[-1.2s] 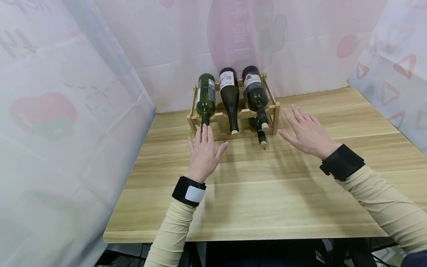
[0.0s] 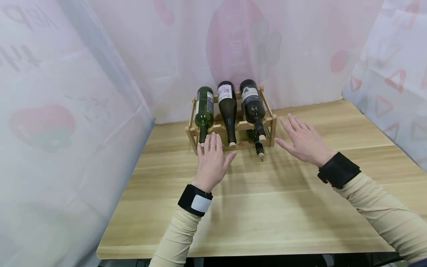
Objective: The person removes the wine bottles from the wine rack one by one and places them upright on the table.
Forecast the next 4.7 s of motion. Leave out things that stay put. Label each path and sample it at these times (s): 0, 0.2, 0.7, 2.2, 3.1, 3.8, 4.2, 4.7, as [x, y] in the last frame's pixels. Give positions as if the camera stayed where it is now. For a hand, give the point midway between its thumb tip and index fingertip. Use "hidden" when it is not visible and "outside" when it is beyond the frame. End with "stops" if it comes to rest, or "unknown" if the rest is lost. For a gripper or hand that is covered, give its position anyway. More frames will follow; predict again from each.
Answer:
left hand: [221, 143] [223, 142] [229, 141] [242, 139] [251, 138] [257, 134] [257, 131] [257, 130]
right hand: [273, 129] [273, 128] [274, 127] [269, 120] unknown

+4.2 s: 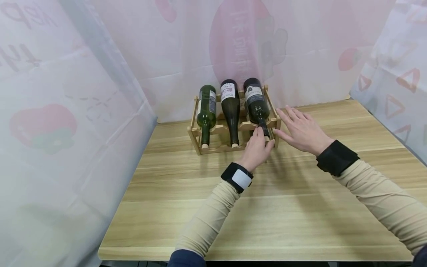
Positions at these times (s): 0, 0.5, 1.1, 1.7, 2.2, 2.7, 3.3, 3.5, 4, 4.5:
left hand: [261, 132] [261, 131] [260, 128] [262, 127] [261, 128] [261, 128] [262, 127] [262, 128] [266, 132] [267, 138]
right hand: [270, 121] [270, 121] [271, 122] [271, 122] [270, 122] [271, 121] [268, 115] [266, 112] [262, 105] [258, 109]

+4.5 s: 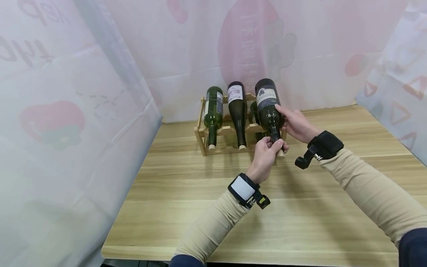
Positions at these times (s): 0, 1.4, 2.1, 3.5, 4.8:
large dark green wine bottle with a grey and white label: [269, 111] [277, 112] [284, 111] [296, 112] [303, 115]
left hand: [277, 139] [289, 144] [297, 144] [310, 146] [318, 149]
right hand: [267, 110] [277, 113] [284, 112] [296, 112] [303, 116]

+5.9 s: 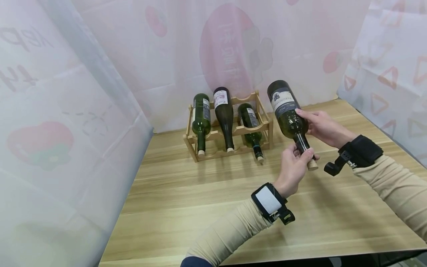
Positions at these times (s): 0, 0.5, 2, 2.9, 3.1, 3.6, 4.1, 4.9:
large dark green wine bottle with a grey and white label: [288, 115] [289, 115] [296, 116] [299, 117] [299, 117] [301, 118] [304, 117] [308, 118]
left hand: [306, 146] [307, 147] [315, 148] [318, 149] [318, 149] [321, 150] [324, 150] [329, 151]
right hand: [288, 116] [290, 116] [296, 117] [300, 117] [300, 117] [301, 118] [304, 118] [308, 118]

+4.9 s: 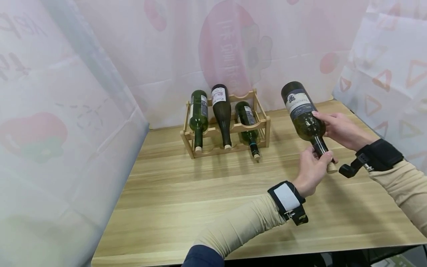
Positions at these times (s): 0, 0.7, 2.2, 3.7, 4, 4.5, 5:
large dark green wine bottle with a grey and white label: [305, 117] [307, 117] [314, 118] [320, 115] [319, 115] [320, 116] [327, 113]
left hand: [325, 150] [328, 151] [335, 153] [320, 143] [329, 148] [330, 146] [332, 136]
right hand: [305, 118] [308, 118] [315, 120] [322, 116] [320, 116] [320, 114] [332, 112]

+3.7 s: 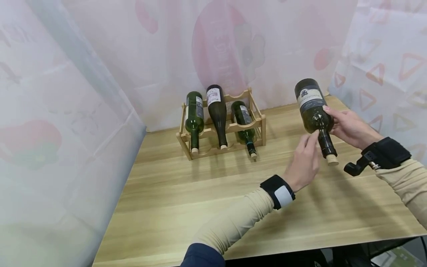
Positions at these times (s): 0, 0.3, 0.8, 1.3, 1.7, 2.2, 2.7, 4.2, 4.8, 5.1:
large dark green wine bottle with a grey and white label: [314, 112] [313, 112] [314, 113] [320, 110] [323, 113] [320, 115] [316, 116] [328, 119] [333, 119] [335, 119]
left hand: [315, 139] [324, 145] [324, 142] [326, 133] [327, 126] [314, 110] [305, 95] [317, 92] [323, 91] [325, 91]
right hand: [316, 113] [314, 113] [314, 111] [326, 109] [324, 110] [309, 120] [312, 122] [321, 125] [327, 122] [329, 122]

